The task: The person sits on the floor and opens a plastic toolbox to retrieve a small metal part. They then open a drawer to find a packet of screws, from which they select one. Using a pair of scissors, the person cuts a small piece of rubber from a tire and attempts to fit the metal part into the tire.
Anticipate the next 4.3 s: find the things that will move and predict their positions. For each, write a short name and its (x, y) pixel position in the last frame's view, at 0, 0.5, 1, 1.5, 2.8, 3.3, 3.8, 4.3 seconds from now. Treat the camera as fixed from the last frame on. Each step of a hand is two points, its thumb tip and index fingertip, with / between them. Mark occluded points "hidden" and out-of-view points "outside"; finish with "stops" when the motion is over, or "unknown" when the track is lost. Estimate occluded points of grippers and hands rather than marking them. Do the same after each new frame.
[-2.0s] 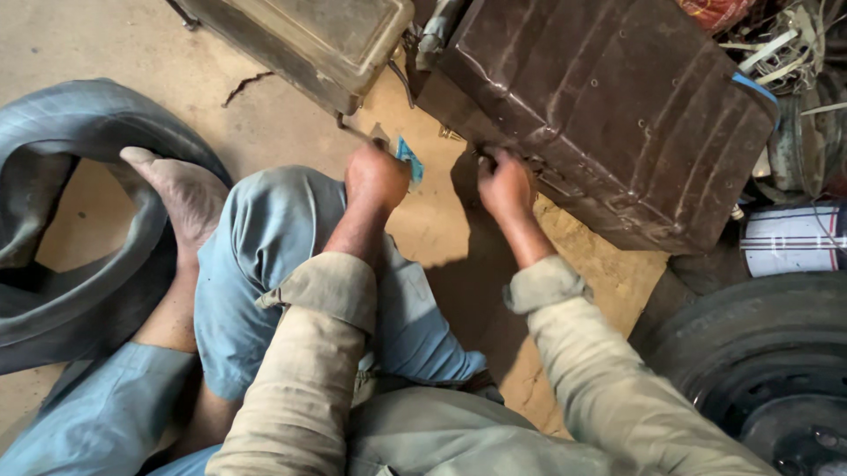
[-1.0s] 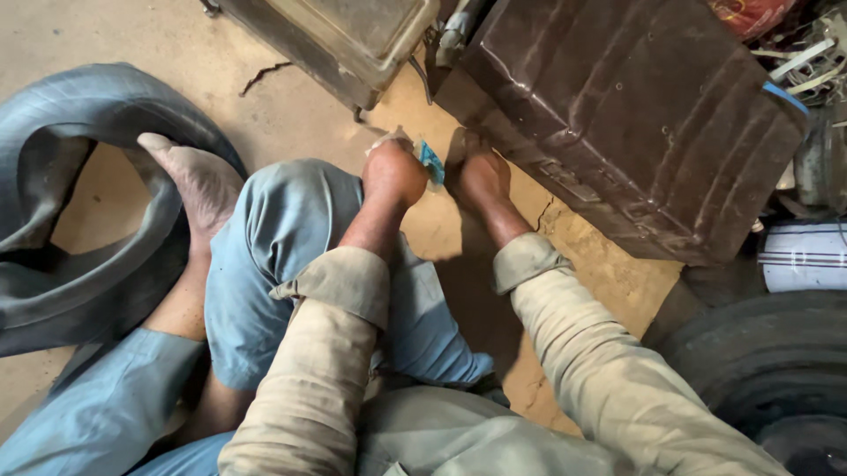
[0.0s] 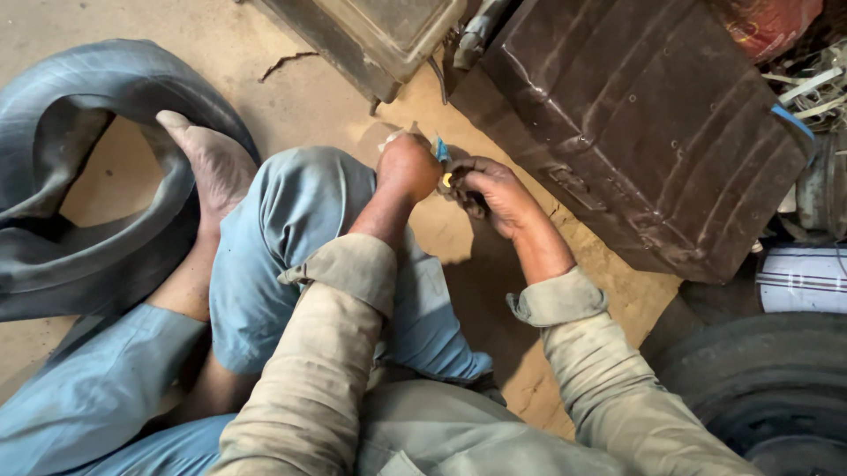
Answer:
small blue and clear plastic packet: (441, 153) (445, 166) (461, 158) (464, 141) (436, 171) (505, 177) (639, 136) (562, 60)
brown metal trunk: (635, 130) (635, 130) (635, 130) (635, 130) (635, 130) (635, 130) (702, 118) (718, 103)
left hand: (431, 162)/(425, 158) (435, 165)/(426, 160) (455, 140)/(435, 127) (462, 152)/(458, 134) (431, 162)/(432, 157) (453, 163)/(450, 141) (555, 36)/outside outside
right hand: (463, 182)/(452, 174) (471, 171)/(466, 157) (456, 180)/(465, 158) (514, 139)/(506, 126) (441, 204)/(460, 158) (516, 189)/(512, 167) (646, 157)/(648, 123) (577, 56)/(583, 49)

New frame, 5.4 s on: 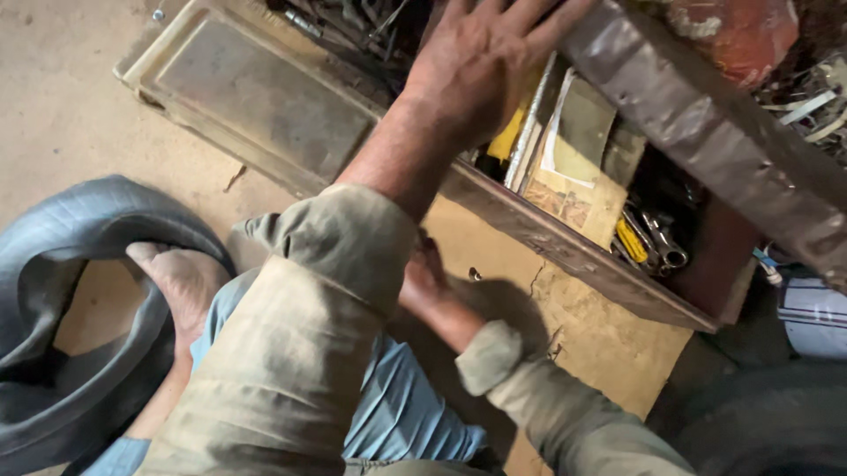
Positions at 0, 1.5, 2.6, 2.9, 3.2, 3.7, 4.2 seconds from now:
brown metal trunk: (648, 172) (654, 205) (585, 270) stops
left hand: (518, 44)/outside (471, 215)/(503, 157) outside outside outside outside outside
right hand: (386, 241)/(388, 225) (484, 278)/(491, 264) outside (129, 472)/(125, 465) (125, 464)/(122, 469) (133, 453)/(128, 452) (119, 462)/(113, 459)

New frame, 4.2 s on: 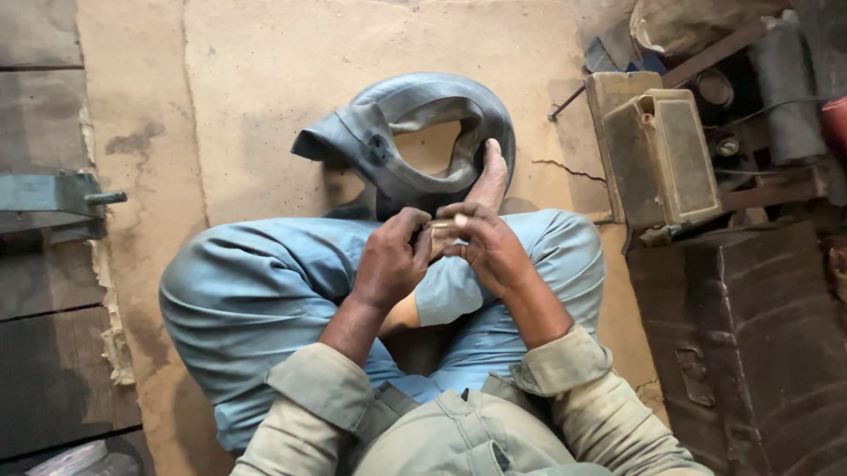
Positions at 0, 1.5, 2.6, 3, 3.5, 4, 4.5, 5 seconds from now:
translucent plastic box with lid: (667, 159) (667, 159) (667, 159) (667, 159) (667, 159) (667, 159) (675, 179) (668, 200)
brass valve stem: (442, 225) (402, 205) (426, 228) (428, 230) (433, 229) hidden hidden hidden
small metal nut: hidden hidden hidden (431, 229) (524, 264) (589, 289) (575, 287) (575, 287)
small wooden stool with metal legs: (611, 106) (611, 106) (611, 106) (611, 106) (611, 106) (611, 106) (611, 106) (642, 116)
left hand: (429, 231)/(425, 221) (394, 210)/(391, 199) (428, 236)/(426, 224) (432, 239)/(425, 225) (421, 234)/(425, 217) (422, 250)/(416, 245) (494, 225)/(502, 219) (620, 116)/(581, 120)
right hand: (462, 219)/(446, 217) (408, 268)/(418, 266) (437, 225)/(431, 222) (444, 223)/(437, 222) (653, 226)/(639, 218) (595, 310)/(589, 296) (705, 241)/(681, 234) (678, 254)/(665, 247)

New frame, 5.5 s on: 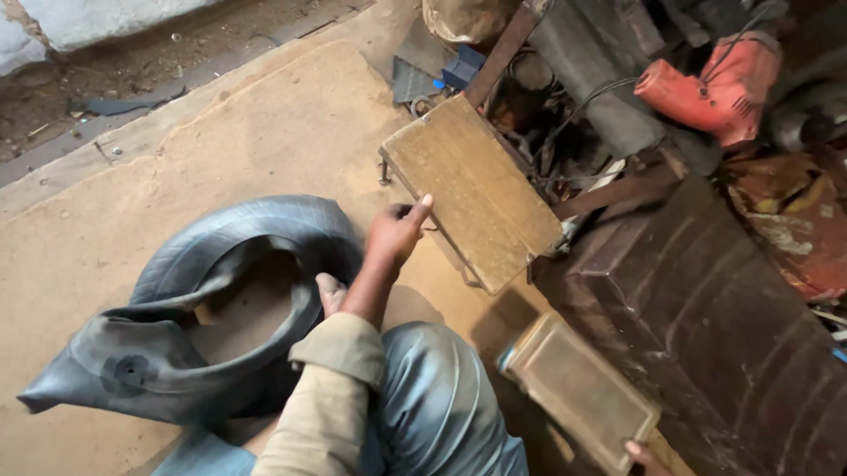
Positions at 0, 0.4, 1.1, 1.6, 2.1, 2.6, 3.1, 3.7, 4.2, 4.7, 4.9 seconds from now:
translucent plastic box with lid: (580, 393) (540, 405) stops
small wooden stool with metal legs: (471, 193) (469, 200) (469, 200) (469, 200) (469, 200) (395, 173) (375, 123) stops
flat dark rubber piece: (414, 81) (414, 81) (408, 76) (329, 99) (316, 267) (323, 309) (333, 292) (270, 343) (279, 365) (271, 341) (269, 339)
large metal scissors: hidden hidden hidden hidden hidden hidden hidden hidden hidden (501, 231) (476, 184)
left hand: (426, 199)/(417, 215) (297, 264)/(288, 259) (369, 254)/(362, 248) (324, 200)/(330, 203) (315, 275)/(326, 269) (319, 315)/(326, 300) (310, 321)/(315, 302) (261, 366)/(260, 344) (276, 383)/(274, 370) (258, 359)/(260, 345) (249, 348)/(259, 331)
right hand: (633, 434)/(620, 428) (613, 336)/(624, 328) (414, 113)/(406, 111) (399, 123)/(379, 102) (535, 270)/(533, 267) (428, 236)/(420, 234) (513, 227)/(517, 222) (507, 234)/(519, 229) (498, 214)/(513, 206) (511, 214)/(496, 207) (471, 192)/(477, 173)

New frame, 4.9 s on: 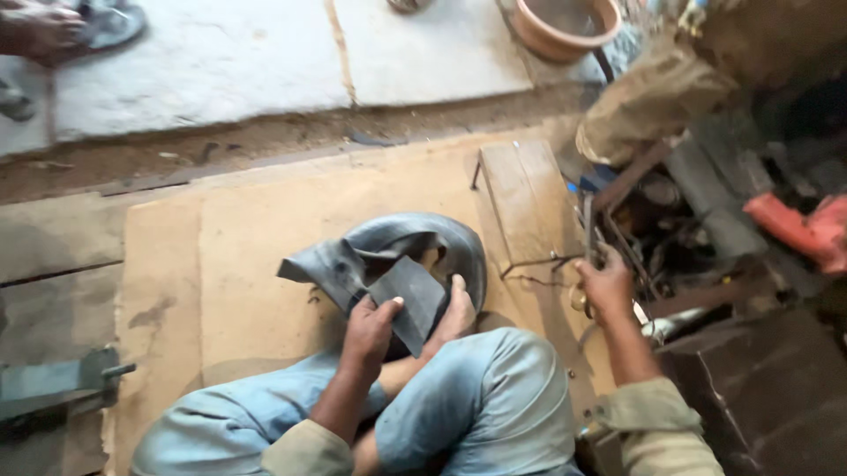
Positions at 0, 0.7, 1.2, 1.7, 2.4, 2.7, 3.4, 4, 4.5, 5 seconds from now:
flat dark rubber piece: (409, 301) (334, 254) (337, 256) (336, 271) (362, 274) (368, 281) (326, 244) (335, 259) (341, 265) (341, 267)
large metal scissors: (586, 258) (556, 198) (553, 210) (551, 231) (427, 253) (420, 226) (372, 342) (350, 300) (351, 312) (355, 315)
left hand: (398, 300)/(405, 293) (332, 275)/(336, 275) (330, 272)/(335, 266) (322, 271)/(322, 272) (348, 293)/(347, 281) (328, 276)/(337, 275) (318, 270)/(317, 270) (325, 276)/(329, 277) (330, 282)/(339, 283) (336, 287)/(345, 288)
right hand: (580, 263)/(588, 251) (560, 236)/(576, 221) (577, 235)/(576, 212) (550, 257)/(555, 260) (398, 289)/(398, 288) (404, 274)/(411, 272) (372, 381)/(378, 405) (351, 334)/(360, 367) (347, 349)/(358, 376) (352, 351)/(362, 374)

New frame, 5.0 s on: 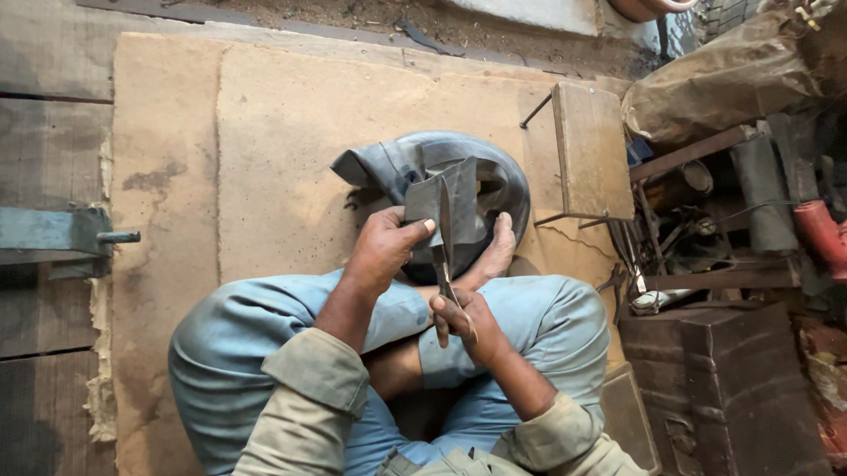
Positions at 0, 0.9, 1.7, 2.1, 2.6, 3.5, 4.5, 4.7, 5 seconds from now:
flat dark rubber piece: (439, 205) (465, 239) (447, 233) (470, 242) (503, 235) (601, 207) (465, 250) (458, 244) (462, 259)
large metal scissors: (442, 258) (451, 269) (447, 270) (454, 269) (507, 269) (632, 238) (490, 295) (476, 298) (481, 289)
left hand: (432, 225)/(436, 228) (439, 251)/(432, 256) (428, 230)/(427, 235) (445, 240)/(439, 244) (501, 242)/(495, 244) (611, 195)/(603, 197) (461, 250)/(449, 242) (455, 248)/(448, 241) (467, 260)/(461, 258)
right hand: (440, 295)/(437, 318) (452, 308)/(451, 333) (447, 316)/(459, 329) (457, 309)/(460, 325) (499, 305)/(495, 328) (607, 261)/(592, 285) (496, 331)/(466, 348) (484, 329)/(454, 352) (490, 320)/(455, 348)

